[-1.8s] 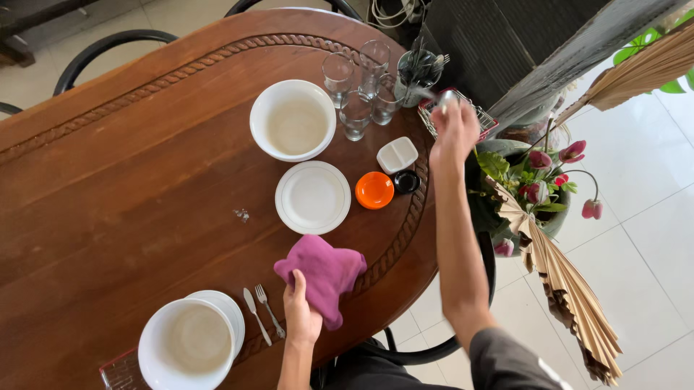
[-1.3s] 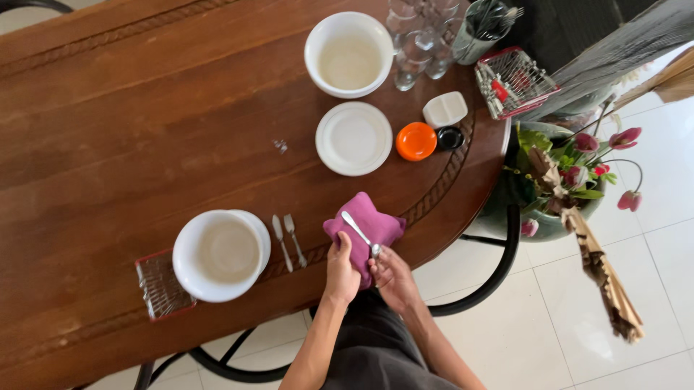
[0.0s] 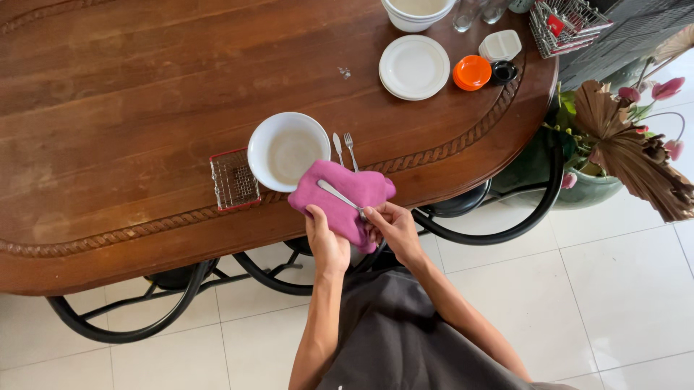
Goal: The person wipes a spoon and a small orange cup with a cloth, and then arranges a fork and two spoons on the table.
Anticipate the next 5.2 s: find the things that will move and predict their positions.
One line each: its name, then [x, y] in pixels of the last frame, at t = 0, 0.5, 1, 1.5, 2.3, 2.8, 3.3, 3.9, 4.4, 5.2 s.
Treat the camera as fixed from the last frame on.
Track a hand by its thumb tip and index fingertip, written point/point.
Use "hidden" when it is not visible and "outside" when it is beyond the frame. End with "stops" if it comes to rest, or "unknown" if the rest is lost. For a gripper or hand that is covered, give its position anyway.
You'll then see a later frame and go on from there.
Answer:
purple cloth: [342, 200] [352, 199] [385, 197] [372, 189] [337, 184] [310, 197] [294, 209] [284, 221] [274, 240] [310, 200]
metal spoon: [346, 199] [364, 205] [385, 189] [378, 188] [351, 188] [333, 196] [317, 206] [313, 222] [289, 234] [331, 203]
left hand: [308, 208]/[318, 192] [335, 204]/[336, 188] [375, 199]/[383, 193] [360, 196]/[368, 184] [319, 195]/[330, 183] [290, 206]/[304, 195] [275, 218]/[291, 205] [265, 231]/[281, 223] [251, 251]/[264, 237] [291, 213]/[304, 202]
right hand: [369, 209]/[368, 219] [387, 216]/[384, 223] [408, 202]/[403, 210] [401, 199]/[399, 207] [375, 200]/[375, 209] [356, 204]/[355, 211] [339, 213]/[340, 220] [336, 230]/[335, 237] [314, 239]/[315, 243] [354, 209]/[354, 217]

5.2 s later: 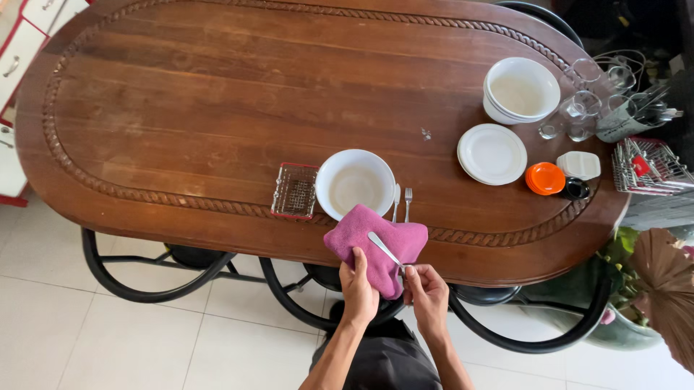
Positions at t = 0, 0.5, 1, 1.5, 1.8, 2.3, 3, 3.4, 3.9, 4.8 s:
purple cloth: [375, 245] [377, 242] [375, 237] [339, 217] [336, 218] [313, 205] [328, 198] [333, 197] [352, 206] [386, 217]
metal spoon: [389, 253] [397, 257] [400, 252] [360, 231] [345, 224] [360, 236] [369, 241] [377, 230] [391, 236] [429, 243]
left hand: [354, 250]/[368, 244] [359, 249]/[371, 243] [370, 246]/[380, 253] [314, 224]/[337, 215] [309, 223]/[325, 213] [308, 220]/[318, 223] [340, 224]/[352, 210] [335, 219]/[349, 204] [356, 231]/[368, 213] [395, 237]/[409, 219]
right hand: [410, 268]/[407, 275] [418, 270]/[414, 277] [418, 269]/[413, 274] [377, 249]/[375, 256] [362, 240]/[361, 250] [381, 251]/[374, 258] [380, 242]/[365, 234] [397, 234]/[379, 233] [406, 240]/[388, 240] [449, 244]/[439, 258]

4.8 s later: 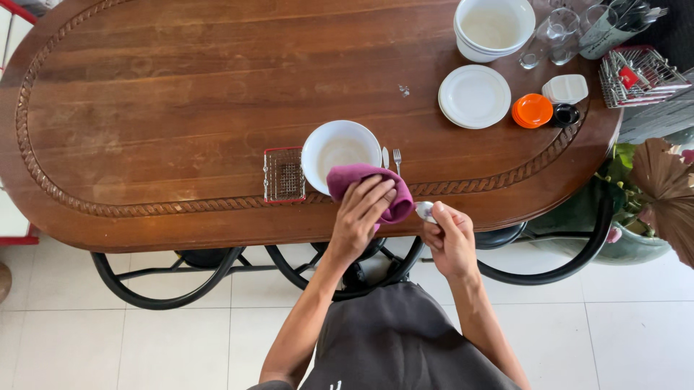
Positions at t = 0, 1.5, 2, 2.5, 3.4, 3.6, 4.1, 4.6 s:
purple cloth: [371, 190] [395, 198] [397, 199] [410, 238] [394, 200] [399, 203] [399, 203] [390, 194]
metal spoon: [419, 207] [448, 216] [453, 210] [457, 189] [437, 192] [415, 197] [419, 199] [408, 201]
left hand: [383, 208]/[392, 188] [408, 222]/[427, 198] [415, 216]/[435, 195] [421, 215]/[430, 192] [359, 188]/[379, 182] [368, 193]/[397, 188] [384, 201]/[397, 193] [363, 195]/[380, 186]
right hand: [438, 205]/[430, 220] [470, 210]/[470, 233] [477, 204]/[478, 228] [439, 202]/[433, 192] [445, 207]/[434, 191] [421, 209]/[417, 212] [431, 210]/[435, 219] [424, 216]/[428, 223]

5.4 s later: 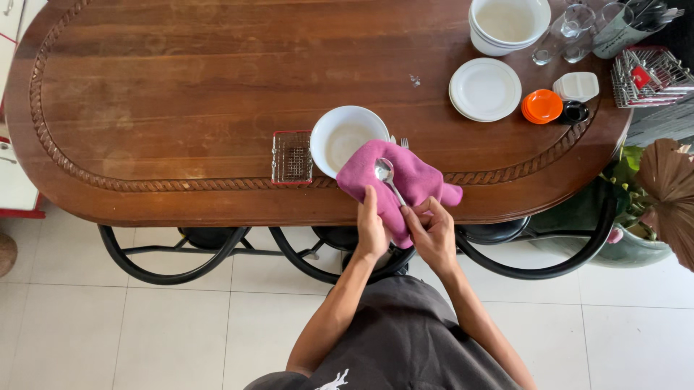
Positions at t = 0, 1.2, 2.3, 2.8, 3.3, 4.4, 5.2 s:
purple cloth: [395, 184] [369, 178] [383, 184] [380, 181] [374, 189] [378, 187] [386, 182]
metal spoon: [395, 190] [373, 193] [385, 196] [397, 193] [396, 196] [391, 194] [397, 206]
left hand: [366, 191]/[381, 180] [333, 187]/[356, 168] [345, 189]/[373, 173] [356, 192]/[384, 182] [343, 194]/[371, 179] [359, 193]/[371, 182] [363, 186]/[381, 186]
right hand: [404, 208]/[414, 218] [398, 206]/[396, 215] [412, 205]/[405, 218] [420, 208]/[408, 217] [404, 216]/[407, 214] [407, 215]/[401, 230] [413, 222]/[411, 239]

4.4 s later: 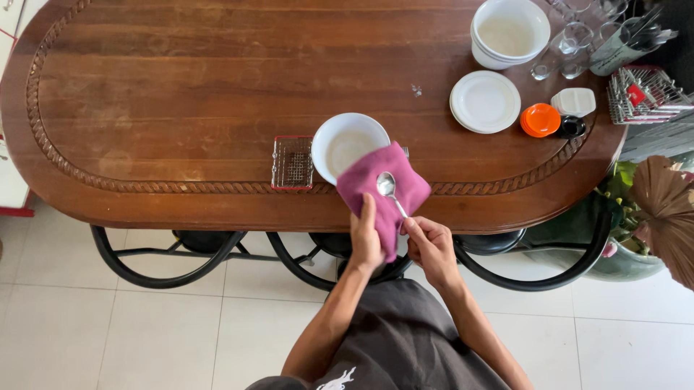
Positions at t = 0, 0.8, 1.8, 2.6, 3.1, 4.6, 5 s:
purple cloth: [383, 193] [390, 188] [377, 207] [375, 206] [374, 205] [390, 207] [403, 203]
metal spoon: [396, 200] [401, 212] [394, 205] [405, 211] [398, 206] [425, 219] [424, 208]
left hand: [363, 199]/[375, 187] [368, 192]/[385, 191] [341, 203]/[356, 193] [390, 213]/[389, 193] [384, 203]/[380, 186] [406, 215]/[409, 194] [409, 198]/[410, 182]
right hand: [411, 221]/[404, 237] [417, 229]/[414, 246] [414, 218]/[405, 231] [416, 218]/[405, 209] [409, 221]/[405, 210] [429, 230]/[423, 218] [432, 226]/[427, 212]

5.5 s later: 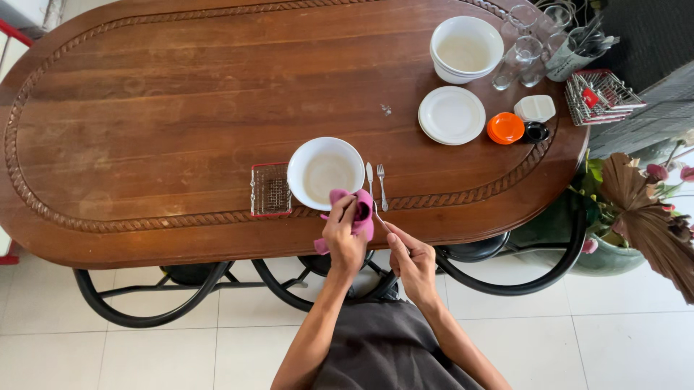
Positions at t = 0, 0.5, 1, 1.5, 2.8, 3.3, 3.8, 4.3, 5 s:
purple cloth: [349, 217] [343, 215] [349, 210] [364, 211] [376, 224] [362, 222] [363, 227] [357, 231] [335, 228]
metal spoon: [380, 219] [383, 223] [396, 223] hidden [377, 218] [372, 225] [368, 236] [375, 234] [386, 230]
left hand: [363, 213]/[357, 198] [361, 216]/[359, 199] [374, 217]/[373, 197] [385, 225]/[388, 204] [343, 220]/[363, 218] [339, 222]/[353, 217] [338, 225]/[351, 228] [370, 239]/[359, 219] [335, 226]/[328, 219]
right hand: [393, 237]/[386, 224] [392, 234]/[384, 221] [404, 231]/[394, 218] [408, 234]/[397, 224] [395, 230]/[387, 246] [388, 238]/[388, 262] [387, 247]/[384, 268] [381, 246]/[379, 260] [404, 246]/[392, 245]

